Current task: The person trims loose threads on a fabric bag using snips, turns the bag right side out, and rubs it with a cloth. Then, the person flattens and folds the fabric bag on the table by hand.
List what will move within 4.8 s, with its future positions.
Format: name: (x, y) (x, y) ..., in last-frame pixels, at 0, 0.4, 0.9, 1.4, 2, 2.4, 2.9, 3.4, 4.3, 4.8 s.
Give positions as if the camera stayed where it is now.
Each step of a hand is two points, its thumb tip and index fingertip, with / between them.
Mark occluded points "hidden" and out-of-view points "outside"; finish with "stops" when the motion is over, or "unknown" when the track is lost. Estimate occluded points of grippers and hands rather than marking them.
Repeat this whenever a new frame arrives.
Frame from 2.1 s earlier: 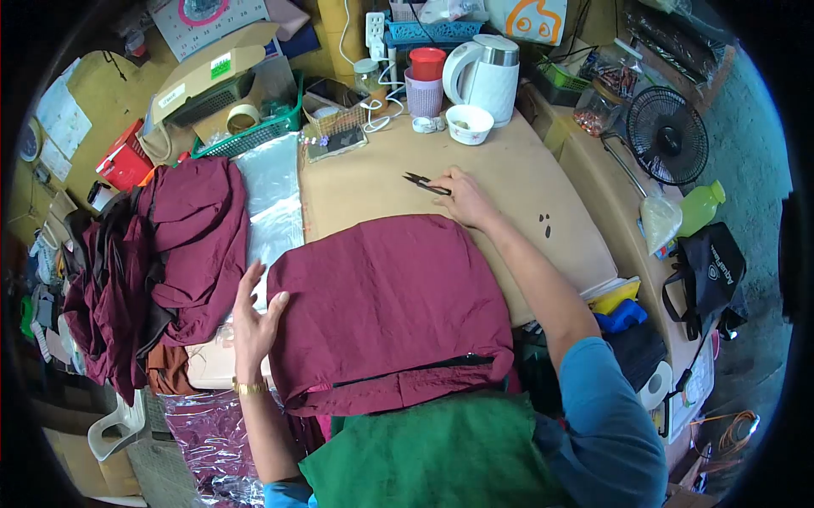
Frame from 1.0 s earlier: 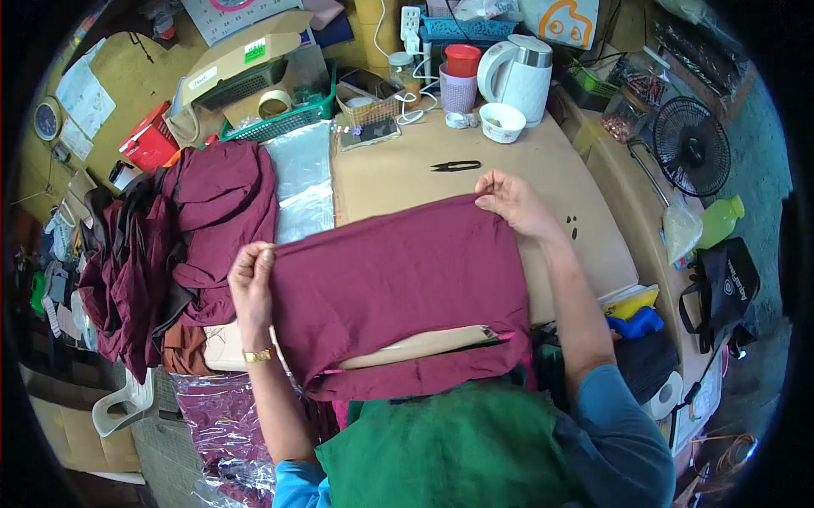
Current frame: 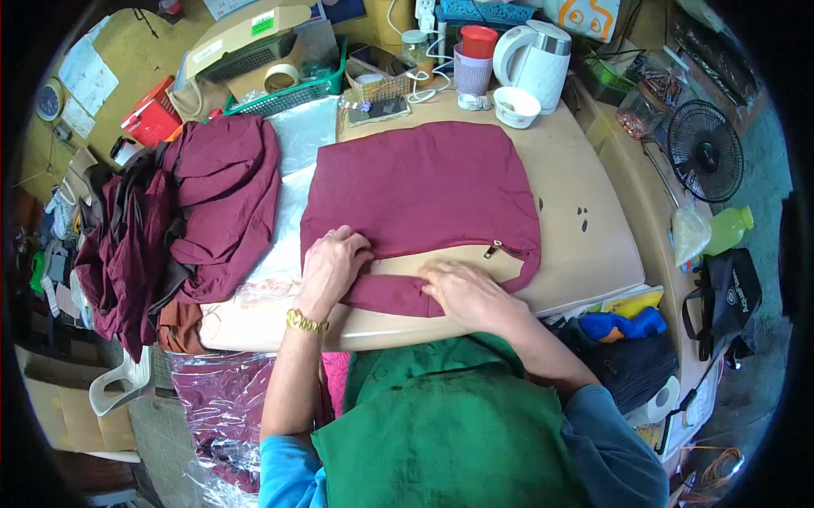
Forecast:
maroon fabric bag with zipper: (422, 201) (415, 192) (408, 186) (395, 195) (394, 222) (370, 220) (387, 215) (371, 220) (372, 209) (369, 205)
left hand: (367, 251)/(363, 239) (363, 235)/(354, 236) (286, 245)/(290, 257) (302, 302)/(295, 291) (310, 281)/(301, 288) (425, 275)/(406, 258) (483, 272)/(468, 253) (454, 266)/(432, 274) (451, 265)/(420, 243) (445, 254)/(417, 260)
right hand: (425, 299)/(423, 283) (376, 298)/(384, 251) (418, 211)/(408, 220) (462, 225)/(463, 219) (490, 237)/(502, 247) (453, 255)/(461, 254) (478, 277)/(466, 283) (455, 282)/(441, 278) (458, 246)/(427, 253) (442, 235)/(436, 225)

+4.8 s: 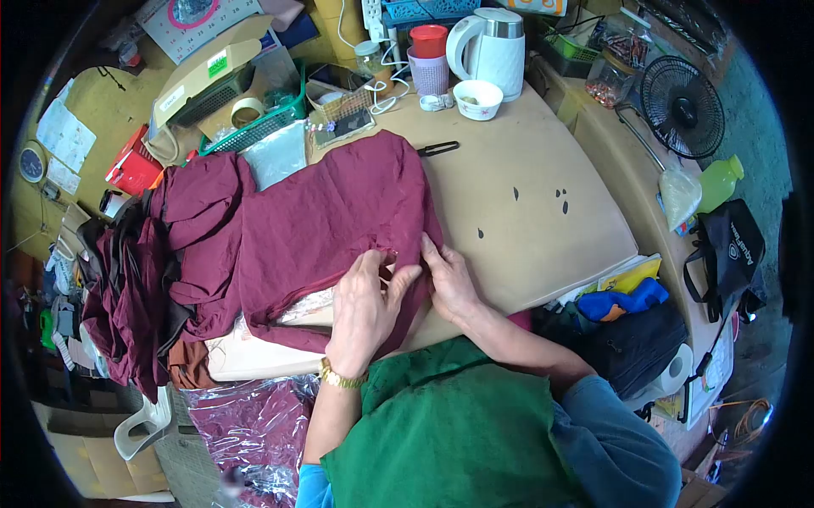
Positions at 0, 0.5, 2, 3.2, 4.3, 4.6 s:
maroon fabric bag with zipper: (338, 226) (342, 226) (354, 219) (353, 220) (328, 201) (337, 208)
left hand: (413, 264)/(388, 273) (402, 254)/(391, 269) (399, 250)/(386, 264) (386, 269)/(374, 274) (297, 291)/(307, 281) (312, 293)/(324, 284)
right hand: (415, 243)/(409, 233) (432, 242)/(421, 247) (435, 235)/(425, 228) (396, 282)/(386, 276) (394, 267)/(403, 264) (379, 296)/(387, 279)

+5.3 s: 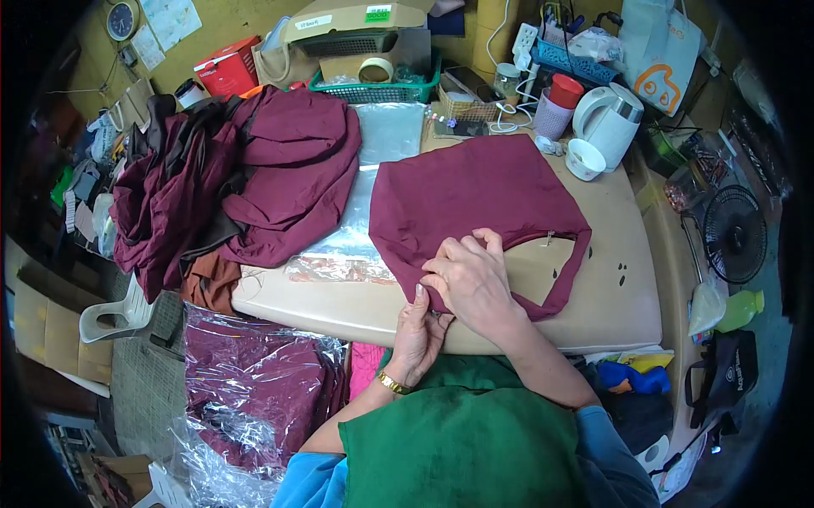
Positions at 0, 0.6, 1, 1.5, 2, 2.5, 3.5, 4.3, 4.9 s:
maroon fabric bag with zipper: (473, 206) (479, 200) (485, 200) (481, 229) (484, 251) (481, 257) (471, 244) (476, 235) (472, 235)
black thread snips: (562, 188) (562, 188) (562, 188) (562, 188) (562, 188) (562, 188) (545, 183) (480, 166) (480, 166)
small white cloth: (547, 146) (547, 146) (547, 146) (547, 146) (547, 146) (547, 146) (547, 146) (535, 152) (521, 133)
left hand: (416, 286)/(437, 277) (425, 285)/(449, 279) (429, 293)/(454, 280) (350, 288)/(391, 302) (383, 207)/(362, 179) (407, 165)/(398, 174) (464, 292)/(455, 245) (478, 284)/(466, 242) (452, 267)/(449, 231)
right hand: (428, 276)/(432, 267) (432, 256)/(448, 253) (442, 239)/(452, 244) (525, 326)/(509, 263) (589, 212)/(593, 205) (568, 201)/(568, 209) (554, 194)/(562, 184) (545, 151)/(544, 150) (527, 129)/(530, 134)

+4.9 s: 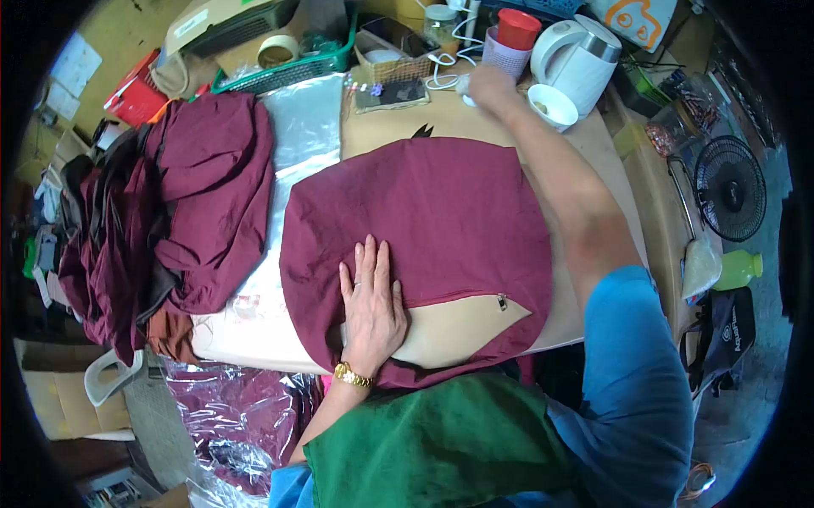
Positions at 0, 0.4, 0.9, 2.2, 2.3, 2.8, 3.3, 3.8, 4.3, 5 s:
maroon fabric bag with zipper: (417, 231) (409, 227) (404, 245) (404, 255) stops
small white cloth: (466, 86) (414, 282) (408, 304) (452, 279) (450, 280) (428, 326) (393, 320) (415, 331) (392, 322) (392, 324)
left hand: (394, 285)/(382, 243) (395, 286)/(380, 246) (385, 303)/(378, 258) (378, 336)/(397, 324) (387, 347)/(400, 329) (380, 303)/(385, 268) unknown
right hand: (472, 80)/(477, 85) (423, 272)/(421, 265) (433, 314)/(427, 315) (468, 279)/(465, 272) (464, 278)/(459, 274) (428, 323)/(427, 321) (408, 323)/(402, 323) (422, 331)/(420, 326) (398, 322)/(395, 319) (401, 323)/(399, 323)

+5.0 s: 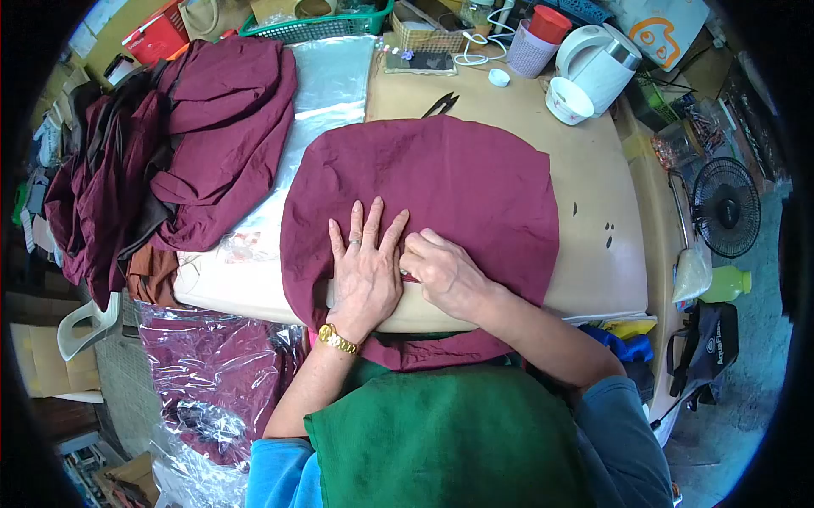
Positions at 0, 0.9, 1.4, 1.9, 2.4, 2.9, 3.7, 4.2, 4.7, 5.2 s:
maroon fabric bag with zipper: (420, 206) (415, 220) (419, 221) (419, 223) (419, 222) (416, 220) (428, 219) (465, 195) (469, 169) (467, 169)
small white cloth: (406, 271) (452, 301) (414, 283) (449, 291) (419, 276) (425, 276) (439, 274) (458, 222) (463, 186) (407, 220)
left hand: (394, 249)/(402, 211) (387, 274)/(388, 269) (408, 260)/(392, 255) (412, 261)/(395, 255) (412, 267)/(394, 256) (409, 259)/(392, 249) (416, 259)/(396, 249) (357, 269)/(364, 268) (398, 291)/(389, 245) (399, 281)/(383, 230)
right hand: (414, 272)/(413, 271) (459, 296)/(457, 297) (428, 286)/(423, 286) (459, 293)/(458, 293) (433, 289)/(432, 284) (436, 283)/(436, 280) (448, 273)/(444, 272) (471, 223)/(468, 224) (467, 185)/(474, 187) (406, 221)/(414, 216)

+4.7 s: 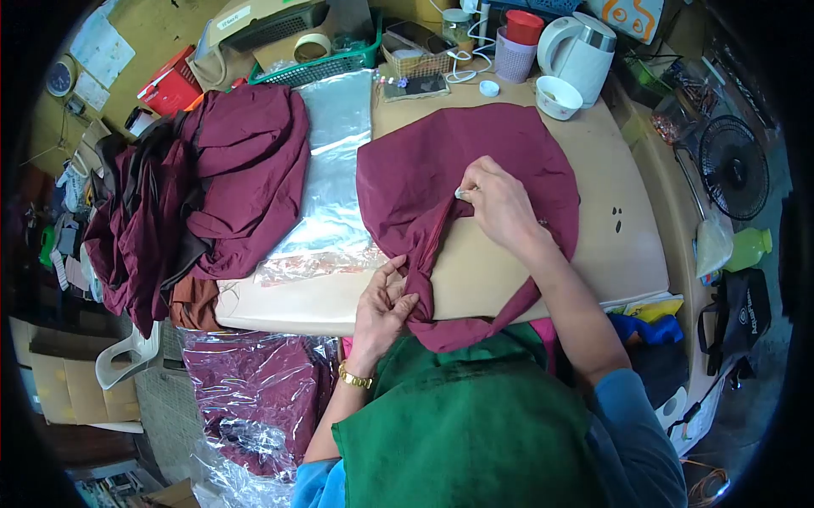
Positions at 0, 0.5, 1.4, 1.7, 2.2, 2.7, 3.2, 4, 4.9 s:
maroon fabric bag with zipper: (464, 178) (463, 178) (472, 177) (487, 179) (477, 177) (473, 175) (467, 175) (433, 159) (416, 156)
small white cloth: (460, 193) (417, 231) (408, 256) (427, 245) (416, 251) (414, 250) (409, 254) (452, 190) (445, 195)
left hand: (416, 295)/(404, 255) (416, 286)/(397, 243) (408, 274)/(393, 244) (421, 260)/(414, 235) (420, 272)/(415, 245) (414, 271)/(408, 243) (405, 275)/(398, 242) (486, 294)/(481, 294) (471, 275)/(468, 245)
right hand: (464, 192)/(470, 193) (417, 232)/(423, 226) (422, 255)/(419, 254) (427, 236)/(427, 233) (424, 254)/(427, 254) (423, 244)/(426, 243) (417, 250)/(420, 249) (463, 187)/(462, 182) (442, 176)/(445, 181)

